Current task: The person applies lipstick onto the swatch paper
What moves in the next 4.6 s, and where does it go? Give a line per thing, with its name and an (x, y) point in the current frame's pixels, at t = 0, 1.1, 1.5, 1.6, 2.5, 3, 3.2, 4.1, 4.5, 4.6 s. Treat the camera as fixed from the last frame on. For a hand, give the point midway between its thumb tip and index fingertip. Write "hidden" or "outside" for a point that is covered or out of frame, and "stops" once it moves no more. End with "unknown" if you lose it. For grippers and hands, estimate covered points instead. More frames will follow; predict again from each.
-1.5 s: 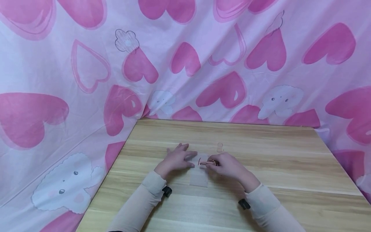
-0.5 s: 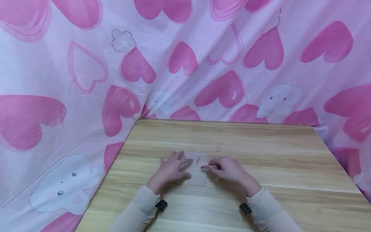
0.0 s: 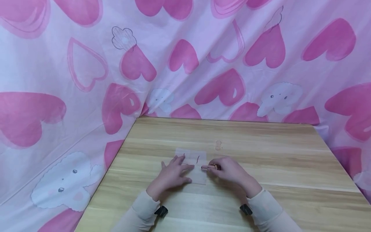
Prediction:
red lipstick in rose-gold tube: (210, 167) (208, 168) (208, 168) (208, 168) (207, 169) (207, 169) (207, 170) (206, 172) stops
right hand: (209, 171) (208, 170) (207, 171) (207, 171) (205, 171) (205, 172) (205, 173) (205, 176) stops

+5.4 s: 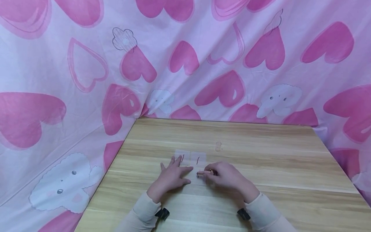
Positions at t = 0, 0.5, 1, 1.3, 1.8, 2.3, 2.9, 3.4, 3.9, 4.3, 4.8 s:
red lipstick in rose-gold tube: (206, 173) (208, 158) (209, 154) (209, 151) (208, 146) (210, 148) (210, 156) (209, 161) stops
right hand: (204, 176) (207, 161) (207, 156) (208, 153) (211, 149) (211, 151) (211, 157) (209, 165) stops

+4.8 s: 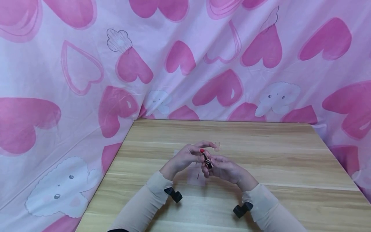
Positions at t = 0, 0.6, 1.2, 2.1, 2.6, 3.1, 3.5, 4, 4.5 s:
red lipstick in rose-gold tube: (207, 160) (206, 160) (206, 159) (206, 157) (205, 157) (205, 156) (205, 154) (206, 149) (208, 146)
left hand: (209, 160) (209, 158) (208, 157) (207, 155) (207, 156) (207, 153) (207, 151) (207, 147) (208, 143)
right hand: (207, 164) (206, 163) (205, 162) (205, 160) (204, 160) (204, 157) (204, 156) (205, 152) (206, 148)

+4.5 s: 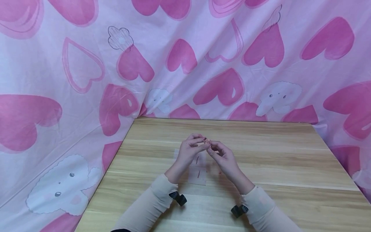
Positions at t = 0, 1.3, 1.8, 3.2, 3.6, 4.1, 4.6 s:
red lipstick in rose-gold tube: (209, 145) (223, 137) (223, 137) (217, 143) stops
clear lipstick cap: hidden (218, 145) (219, 144) (212, 125) (214, 130) (216, 133) (215, 136)
left hand: (209, 142) (221, 144) (222, 144) (216, 124) (219, 128) (220, 133) (220, 135)
right hand: (207, 147) (224, 139) (224, 139) (216, 144) stops

